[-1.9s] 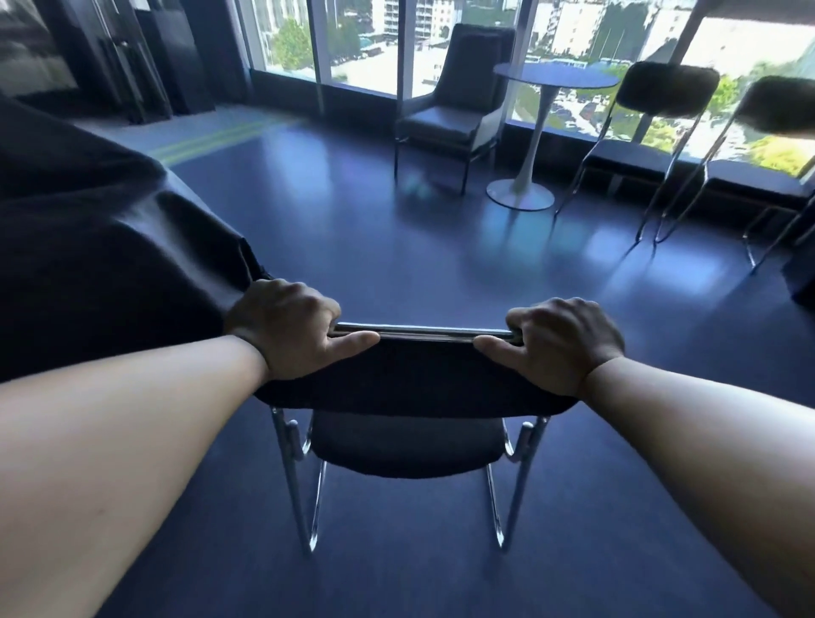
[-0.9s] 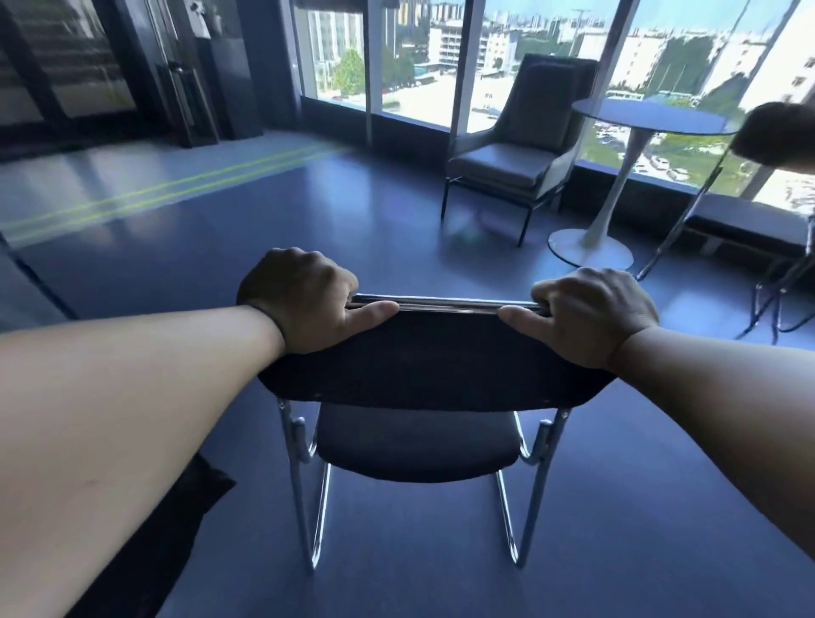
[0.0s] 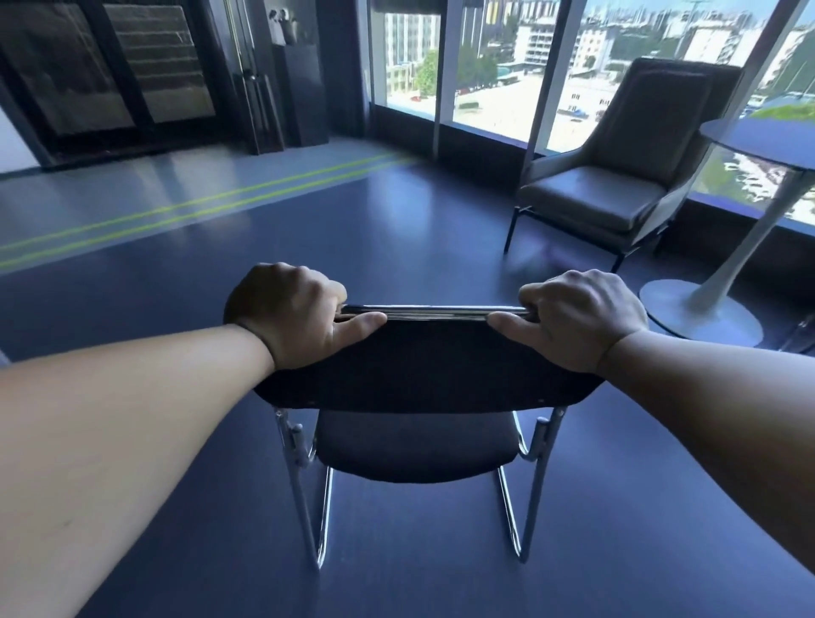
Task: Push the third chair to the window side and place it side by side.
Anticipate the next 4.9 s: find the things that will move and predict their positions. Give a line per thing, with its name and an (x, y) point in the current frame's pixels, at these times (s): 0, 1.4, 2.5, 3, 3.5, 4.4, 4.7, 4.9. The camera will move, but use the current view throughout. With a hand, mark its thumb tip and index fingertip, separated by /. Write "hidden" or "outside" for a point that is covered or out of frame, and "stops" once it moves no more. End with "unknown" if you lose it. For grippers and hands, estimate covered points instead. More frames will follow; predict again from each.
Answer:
black chair with chrome frame: (420, 418) (408, 160) (399, 110) (419, 102) (444, 95) (477, 85) (488, 82) (493, 81)
left hand: (378, 316)/(317, 316) (393, 116)/(370, 127) (394, 84)/(381, 88) (418, 77)/(404, 79) (442, 74)/(431, 77) (481, 66)/(472, 72) (491, 65)/(481, 73) (492, 66)/(483, 80)
right hand: (496, 323)/(546, 321) (437, 123)/(462, 134) (420, 91)/(439, 100) (440, 85)/(457, 93) (461, 79)/(476, 88) (499, 74)/(510, 81) (511, 74)/(523, 78) (512, 75)/(524, 78)

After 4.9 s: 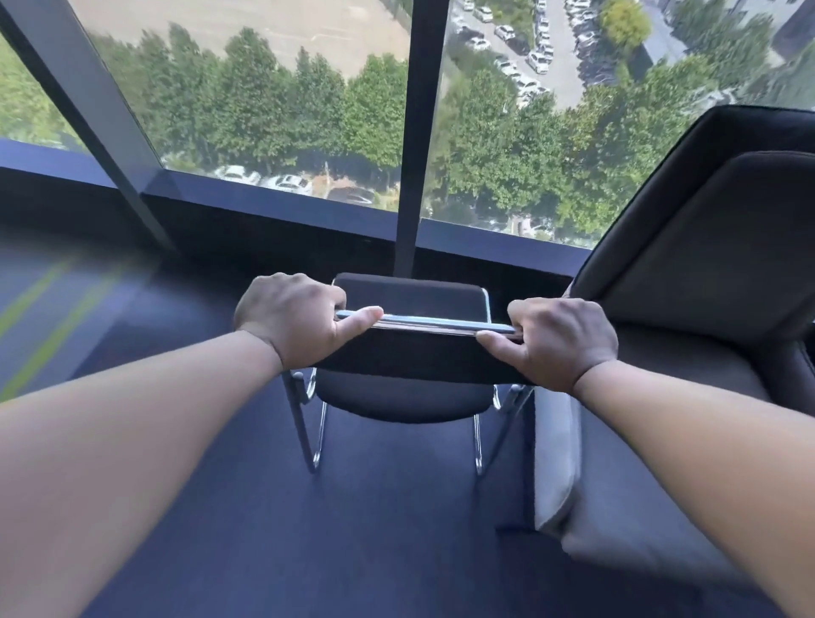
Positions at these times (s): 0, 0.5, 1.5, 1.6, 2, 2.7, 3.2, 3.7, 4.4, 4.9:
black chair with chrome frame: (405, 372) (414, 350) (400, 315) (398, 304) (403, 308) (397, 301) (409, 291) (406, 278) (435, 266) (455, 259)
left hand: (373, 314)/(325, 321) (408, 321)/(350, 346) (432, 314)/(436, 308) (443, 304)/(444, 302) (498, 271)/(468, 272) (470, 228)/(511, 209) (478, 182)/(480, 164) (430, 174)/(419, 148) (425, 174)/(415, 136) (434, 164)/(428, 135)
right hand: (482, 334)/(536, 337) (502, 309)/(540, 299) (495, 275)/(530, 270) (501, 266)/(533, 259) (499, 211)/(494, 191) (458, 266)/(499, 226) (499, 222)/(502, 211) (525, 217)/(528, 203) (526, 178)/(533, 160) (541, 179)/(548, 162)

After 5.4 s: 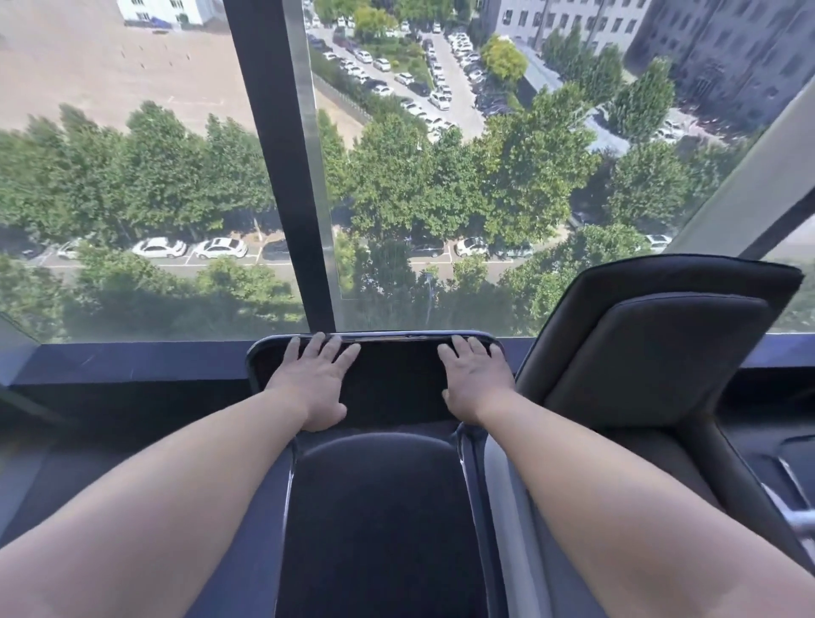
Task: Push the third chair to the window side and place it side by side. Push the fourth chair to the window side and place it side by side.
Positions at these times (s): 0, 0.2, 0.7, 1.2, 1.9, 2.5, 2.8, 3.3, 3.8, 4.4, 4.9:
black chair with chrome frame: (378, 478) (407, 490) (407, 490) hidden hidden hidden hidden hidden hidden hidden hidden
left hand: (345, 401)/(356, 338) (387, 427)/(407, 358) outside unknown
right hand: (449, 385)/(444, 340) (482, 418)/(487, 374) outside unknown

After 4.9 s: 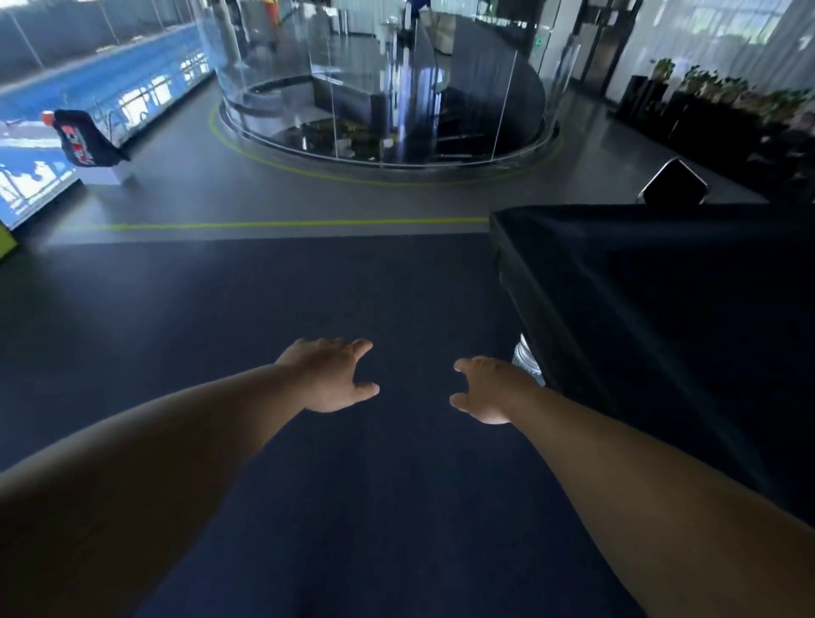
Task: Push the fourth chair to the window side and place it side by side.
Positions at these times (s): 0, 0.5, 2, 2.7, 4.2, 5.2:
black chair with chrome frame: (671, 190) (671, 190) (671, 190) (645, 204) (600, 207) (581, 188)
left hand: (381, 382)/(371, 334) (390, 200)/(391, 186) (630, 142)/(639, 140) (690, 172)/(699, 170) (652, 180)/(659, 178) (622, 166)/(628, 164)
right hand: (452, 393)/(456, 356) (433, 225)/(441, 217) (653, 164)/(665, 166) (693, 184)/(709, 187) (631, 186)/(632, 193) (595, 162)/(592, 176)

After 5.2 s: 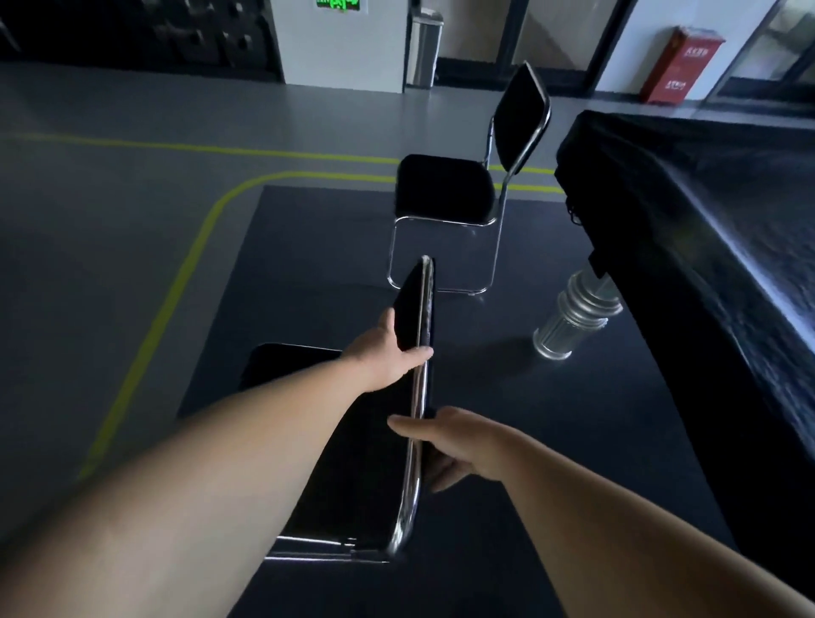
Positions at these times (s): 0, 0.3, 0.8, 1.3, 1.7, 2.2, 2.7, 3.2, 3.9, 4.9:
black chair with chrome frame: (350, 440) (341, 426) (315, 400) (261, 346) (210, 300) (196, 228) (205, 162) (221, 107) (263, 65) (316, 41)
left hand: (430, 348)/(385, 304) (439, 394)/(396, 404) (369, 440)/(352, 421) (250, 349)/(218, 344) (190, 290)/(161, 280) (181, 212)/(166, 202) (186, 150)/(175, 141) (206, 94)/(194, 82) (253, 56)/(246, 46) (317, 28)/(319, 21)
right hand: (383, 427)/(408, 446) (460, 345)/(455, 284) (396, 352)/(390, 310) (318, 319)/(338, 298) (269, 279)/(293, 270) (248, 213)/(268, 204) (241, 159)/(256, 151) (247, 108)/(262, 106) (282, 65)/(294, 64) (329, 41)/(339, 42)

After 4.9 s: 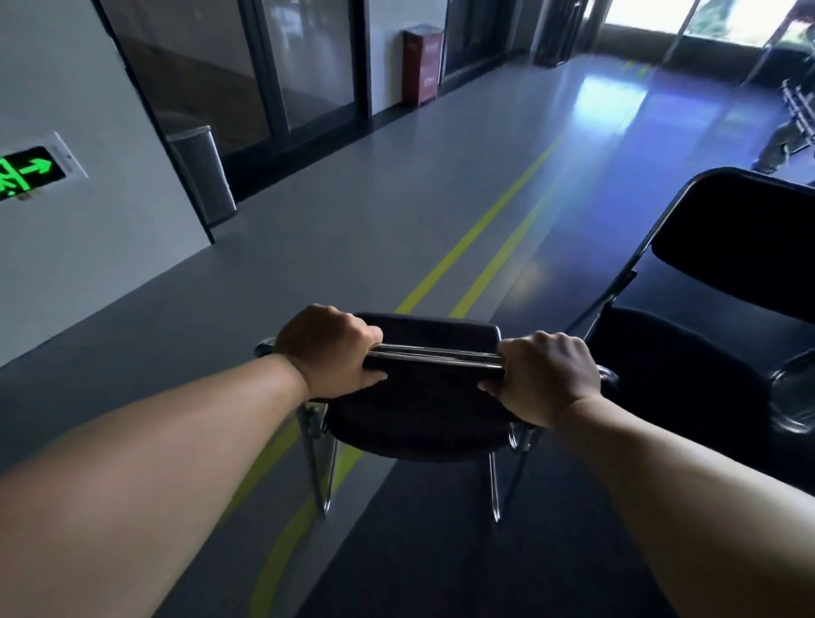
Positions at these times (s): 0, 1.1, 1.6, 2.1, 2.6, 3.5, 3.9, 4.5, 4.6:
black chair with chrome frame: (418, 405) (465, 194) (500, 170) (556, 144) (594, 128) (647, 108) (673, 97) (689, 85) (688, 84)
left hand: (385, 372)/(361, 349) (454, 165)/(449, 151) (499, 142)/(492, 124) (554, 121)/(548, 109) (593, 106)/(588, 93) (652, 85)/(647, 73) (680, 75)/(669, 68) (694, 62)/(665, 68) (693, 58)/(665, 65)
right hand: (477, 383)/(508, 366) (498, 181)/(518, 177) (537, 158)/(557, 154) (588, 133)/(607, 131) (624, 120)/(643, 114) (680, 98)/(698, 90) (705, 87)/(724, 86) (733, 64)/(734, 85) (726, 64)/(732, 82)

